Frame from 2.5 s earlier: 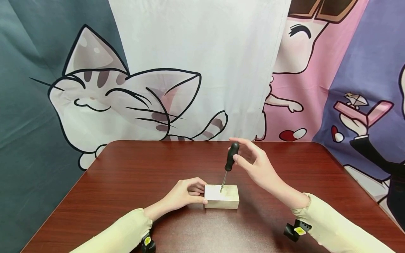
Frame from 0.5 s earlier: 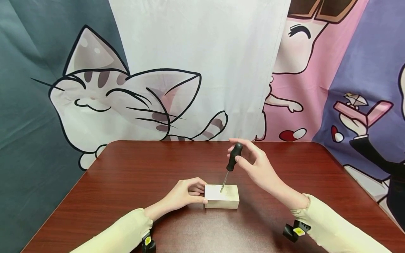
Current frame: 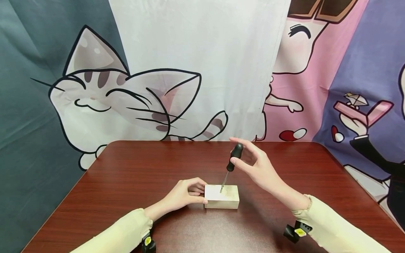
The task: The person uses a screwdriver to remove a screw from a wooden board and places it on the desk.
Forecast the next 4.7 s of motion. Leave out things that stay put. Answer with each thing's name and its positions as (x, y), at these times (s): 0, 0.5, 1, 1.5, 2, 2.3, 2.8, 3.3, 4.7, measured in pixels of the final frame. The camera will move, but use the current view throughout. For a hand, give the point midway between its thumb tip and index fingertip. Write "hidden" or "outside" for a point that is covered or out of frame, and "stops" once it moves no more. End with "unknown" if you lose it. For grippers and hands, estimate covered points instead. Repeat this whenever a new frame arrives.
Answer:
black-handled screwdriver: (232, 164) (233, 163) (234, 161) (239, 161) (244, 162) (249, 167) (259, 177) (258, 188) (260, 191)
right hand: (230, 151) (234, 151) (237, 150) (244, 153) (254, 163) (260, 169) (270, 181) (266, 194) (266, 201)

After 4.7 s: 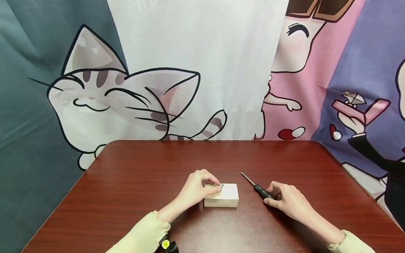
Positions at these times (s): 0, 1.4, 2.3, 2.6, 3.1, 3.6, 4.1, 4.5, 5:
small metal screw: (221, 187) (222, 186) (219, 183) (214, 182) (207, 181) (198, 179) (187, 178) (178, 180) (172, 183)
left hand: (220, 190) (222, 189) (220, 187) (216, 185) (208, 184) (198, 183) (186, 182) (176, 183) (170, 184)

